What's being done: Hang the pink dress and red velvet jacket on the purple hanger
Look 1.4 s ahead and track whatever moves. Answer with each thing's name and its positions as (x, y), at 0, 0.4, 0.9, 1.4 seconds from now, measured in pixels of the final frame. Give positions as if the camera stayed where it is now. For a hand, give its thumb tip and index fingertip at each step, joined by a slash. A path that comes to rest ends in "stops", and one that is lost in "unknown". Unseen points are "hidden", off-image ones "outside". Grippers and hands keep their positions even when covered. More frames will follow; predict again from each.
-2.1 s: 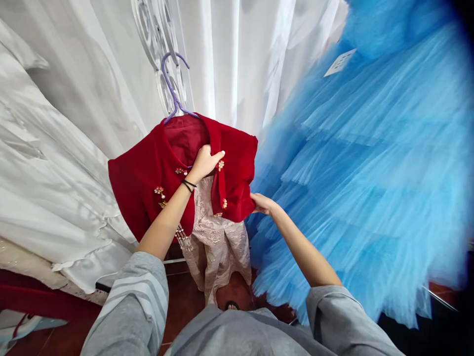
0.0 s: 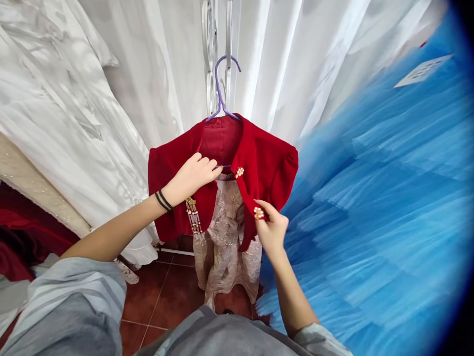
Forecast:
red velvet jacket: (222, 178) (228, 188) (222, 177) (223, 184)
left hand: (205, 170)/(211, 175) (227, 156)/(228, 159) (213, 178)/(208, 165) (210, 167)/(203, 173)
right hand: (261, 215)/(254, 203) (191, 207)/(191, 188) (233, 234)/(235, 227) (258, 231)/(257, 238)

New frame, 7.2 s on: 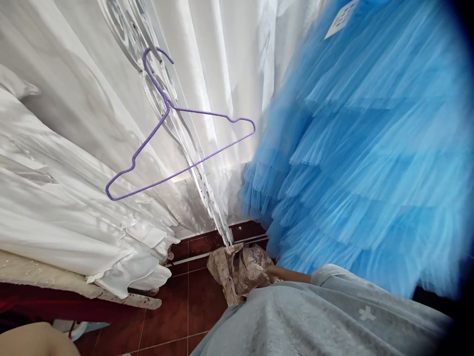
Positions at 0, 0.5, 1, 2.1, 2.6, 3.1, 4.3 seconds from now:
pink brocade dress: hidden (236, 275) (226, 248) (252, 216) (238, 205) (229, 209) (210, 211)

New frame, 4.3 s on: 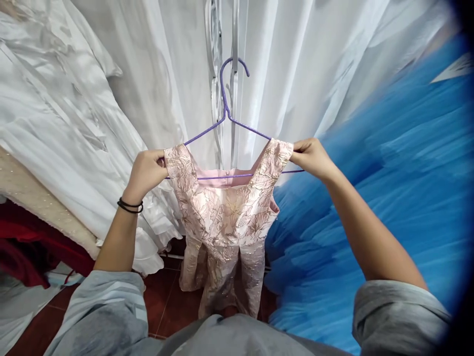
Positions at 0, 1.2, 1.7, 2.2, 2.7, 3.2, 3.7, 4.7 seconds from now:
red velvet jacket: hidden hidden hidden (235, 295) (232, 257) (236, 262) (239, 264) (82, 228)

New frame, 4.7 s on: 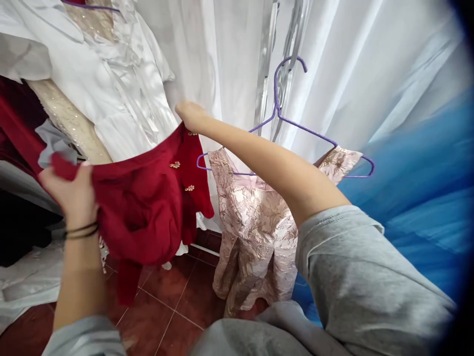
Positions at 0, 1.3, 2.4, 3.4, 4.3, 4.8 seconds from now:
red velvet jacket: (144, 203) (242, 170) (252, 161) (260, 168) (270, 182) (278, 186)
left hand: (84, 164)/(53, 159) (266, 158)/(266, 159) (188, 142)/(185, 148) (177, 148)/(172, 157) (272, 182)/(260, 193) (226, 157)/(215, 160)
right hand: (188, 120)/(180, 121) (261, 151)/(270, 148) (358, 109)/(352, 109) (391, 123)/(380, 119) (305, 199)/(303, 180) (392, 188)/(405, 217)

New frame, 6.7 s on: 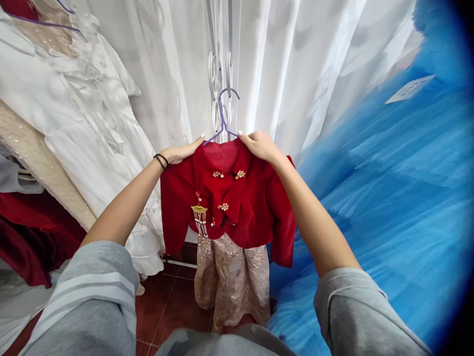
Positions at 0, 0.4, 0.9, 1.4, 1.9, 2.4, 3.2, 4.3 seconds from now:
left hand: (206, 136)/(211, 159) (218, 174)/(221, 170) (221, 160)/(229, 144) (238, 197)/(237, 193) (237, 194)/(223, 198) (218, 179)/(213, 180) (222, 162)/(221, 166) (201, 142)/(210, 154)
right hand: (237, 133)/(243, 150) (229, 204)/(235, 184) (203, 202)/(202, 184) (219, 259)/(215, 261) unknown

